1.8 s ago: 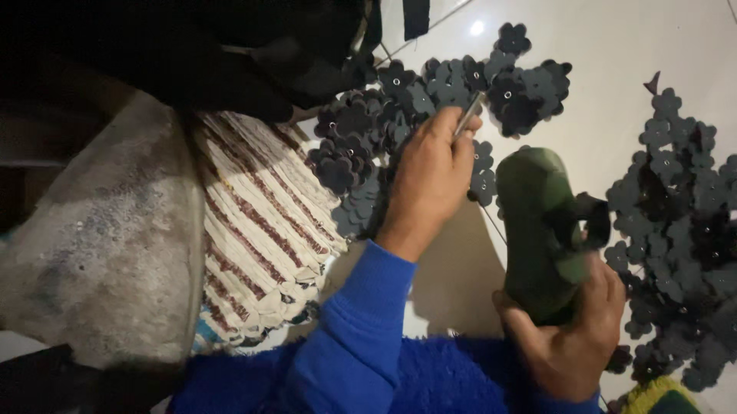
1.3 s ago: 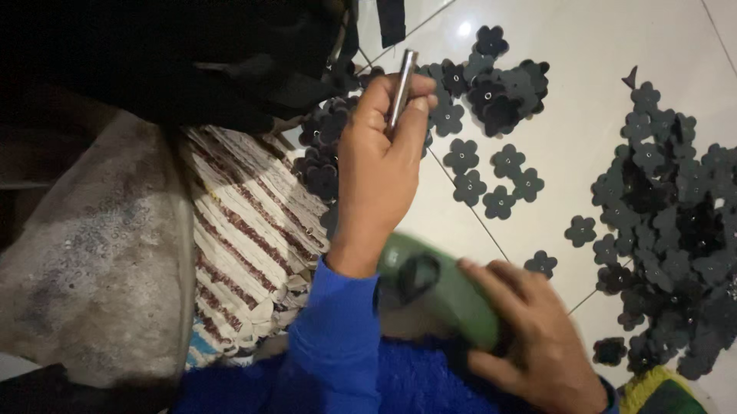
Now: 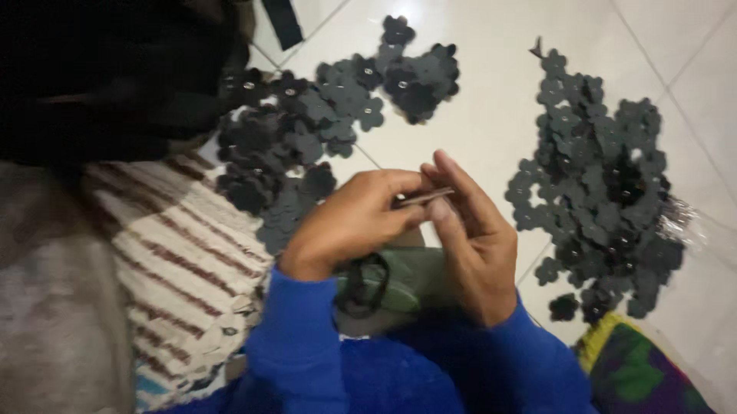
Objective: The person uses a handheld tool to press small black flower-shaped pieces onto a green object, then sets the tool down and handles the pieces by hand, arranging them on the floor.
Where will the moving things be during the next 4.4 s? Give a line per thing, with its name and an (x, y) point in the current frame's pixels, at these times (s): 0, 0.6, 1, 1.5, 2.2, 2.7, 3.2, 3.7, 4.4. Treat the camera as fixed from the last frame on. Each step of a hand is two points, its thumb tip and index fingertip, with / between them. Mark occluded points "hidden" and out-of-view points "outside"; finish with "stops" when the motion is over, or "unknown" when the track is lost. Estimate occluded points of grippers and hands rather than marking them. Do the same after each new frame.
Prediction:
metal punch rod: (423, 198) (507, 242) (518, 253) (531, 266) hidden hidden hidden (528, 259) (528, 259)
left hand: (435, 210)/(444, 192) (512, 247)/(513, 231) (590, 255)/(604, 247) (553, 200)/(560, 194) (575, 268)/(568, 255) (595, 280)/(562, 259) (571, 279)/(542, 263) (457, 252)/(447, 203) (514, 380)/(531, 336)
right hand: (439, 213)/(449, 170) (527, 249)/(523, 236) (545, 255)/(543, 246) (530, 261)/(529, 253) (495, 254)/(494, 247) (427, 370)/(422, 357) outside outside outside/(617, 396)

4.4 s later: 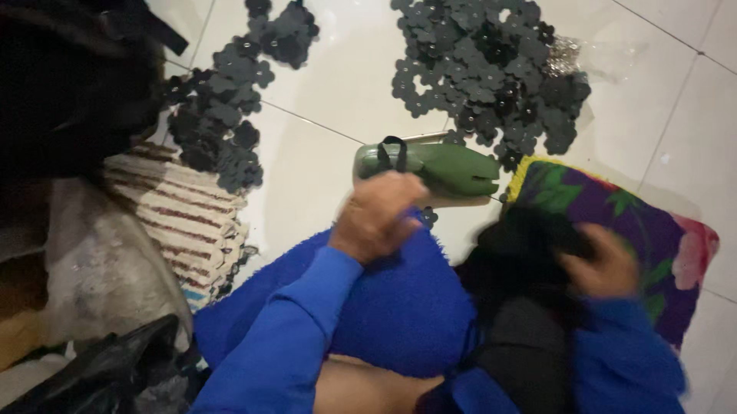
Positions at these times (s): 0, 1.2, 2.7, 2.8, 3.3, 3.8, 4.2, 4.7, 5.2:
black cloth: (524, 259) outside (366, 371) (364, 386) (384, 372) outside (402, 405) (309, 402) (323, 380)
left hand: (427, 222)/(425, 186) outside/(373, 385) (284, 369)/(267, 363) (285, 384)/(267, 386) outside outside outside/(132, 412) (158, 355)/(166, 322) outside/(343, 405)
right hand: (555, 248)/(566, 225) outside (406, 386)/(426, 368) (425, 410)/(430, 382) (461, 287)/(465, 278) outside (597, 350)/(610, 326) outside outside

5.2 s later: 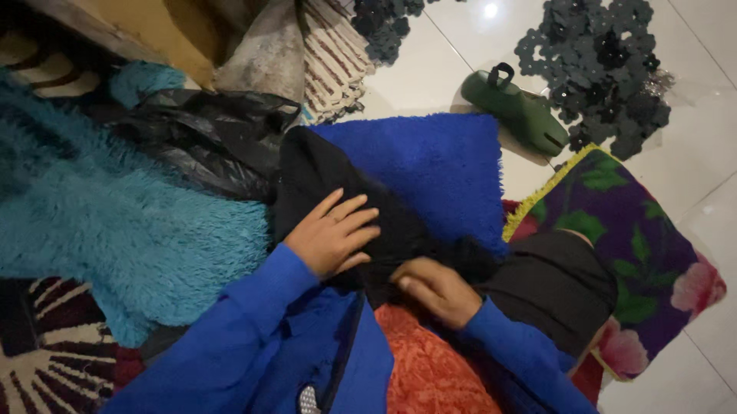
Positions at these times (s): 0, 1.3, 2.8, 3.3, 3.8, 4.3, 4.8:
black cloth: (363, 219) (328, 212) (328, 212) (328, 212) hidden hidden hidden
small bunch of black flower pieces: (383, 47) (383, 47) (383, 47) (383, 47) (386, 44) (400, 53) (393, 43)
left hand: (366, 258)/(376, 230) (349, 305)/(363, 287) (562, 41)/(570, 27) (340, 16)/(340, 6) (350, 33)/(354, 25) (357, 44)/(361, 37) (366, 53)/(366, 48)
right hand: (402, 289)/(398, 282) (397, 319)/(402, 308) (575, 213)/(589, 212) (380, 71)/(381, 53) (383, 60)/(399, 36) (407, 79)/(416, 55) (421, 63)/(425, 54)

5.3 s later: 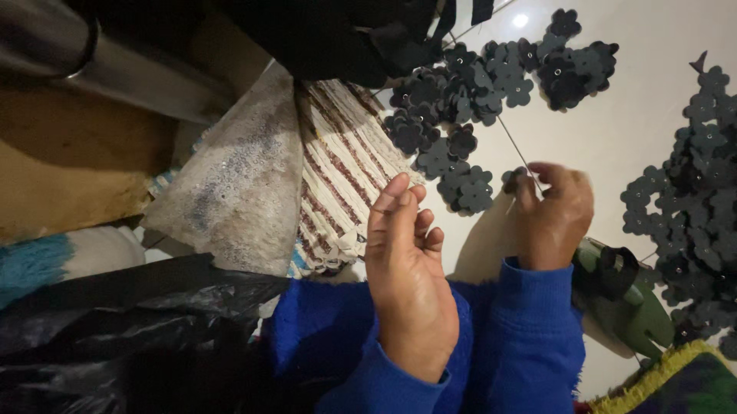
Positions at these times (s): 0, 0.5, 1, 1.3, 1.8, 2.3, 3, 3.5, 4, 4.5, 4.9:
black flower piece: hidden hidden (495, 153) (443, 200) (425, 196) (409, 187) (439, 192) (493, 222) (488, 212) (484, 213) (480, 221)
left hand: (403, 201)/(404, 180) (411, 208)/(410, 186) (416, 206)/(414, 187) (444, 195)/(446, 186) (429, 197)/(430, 185) (379, 196)/(400, 171) (431, 202)/(422, 171) (486, 230)/(489, 203) (480, 223)/(485, 199) (475, 225)/(484, 201) (476, 229)/(484, 204)
right hand: (525, 179)/(533, 171) (454, 154)/(470, 133) (514, 155)/(511, 153) (482, 204)/(474, 195) (454, 237)/(459, 226) (447, 232)/(452, 222) (449, 223)/(458, 216) (506, 236)/(519, 233) (481, 234)/(492, 221) (475, 233)/(485, 221) (473, 232)/(484, 212)

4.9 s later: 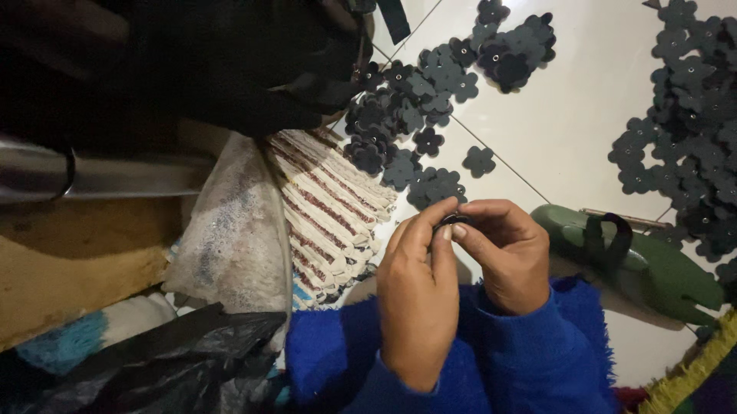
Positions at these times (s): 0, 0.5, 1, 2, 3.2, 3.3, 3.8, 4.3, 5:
black flower piece: (479, 161) (479, 161) (479, 161) (479, 161) (440, 204) (441, 215) (433, 224) (436, 218) (432, 218)
black flower piece: (453, 219) (442, 232) (454, 223) (495, 186) (488, 186) stops
left hand: (442, 229)/(448, 203) (437, 240)/(433, 205) (444, 244)/(435, 192) (394, 220)/(395, 196) (433, 221)/(422, 197) (433, 224)/(433, 208) (418, 220)/(416, 199) (429, 223)/(414, 194) (426, 223)/(414, 195)
right hand: (457, 229)/(464, 207) (445, 243)/(448, 212) (461, 225)/(465, 197) (497, 203)/(496, 198) (439, 224)/(459, 191) (437, 235)/(460, 202) (474, 199)/(475, 185) (463, 196)/(466, 188) (471, 190)/(476, 183)

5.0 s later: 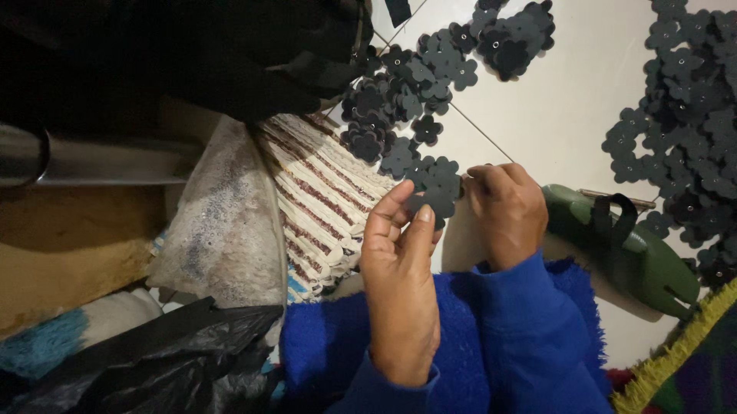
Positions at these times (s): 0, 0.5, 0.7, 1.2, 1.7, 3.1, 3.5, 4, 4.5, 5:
black flower piece: (432, 207) (427, 204) (433, 203) (437, 202) (436, 207) (455, 211) (460, 213) (455, 215) (439, 226) (482, 191)
left hand: (427, 212)/(414, 184) (425, 210)/(412, 182) (427, 210)/(417, 176) (428, 208)/(421, 175) (437, 211)/(418, 174) (445, 224)/(434, 180) (467, 219)/(441, 177) (454, 221)/(436, 178) (434, 238)/(433, 207) (433, 237)/(425, 196)
right hand: (468, 180)/(472, 173) (467, 185)/(474, 176) (465, 208)/(483, 196) (446, 216)/(461, 202) (477, 208)/(489, 197) (448, 222)/(458, 200) (467, 220)/(474, 209) (473, 220)/(467, 209) (433, 237)/(433, 228) (493, 197)/(493, 186)

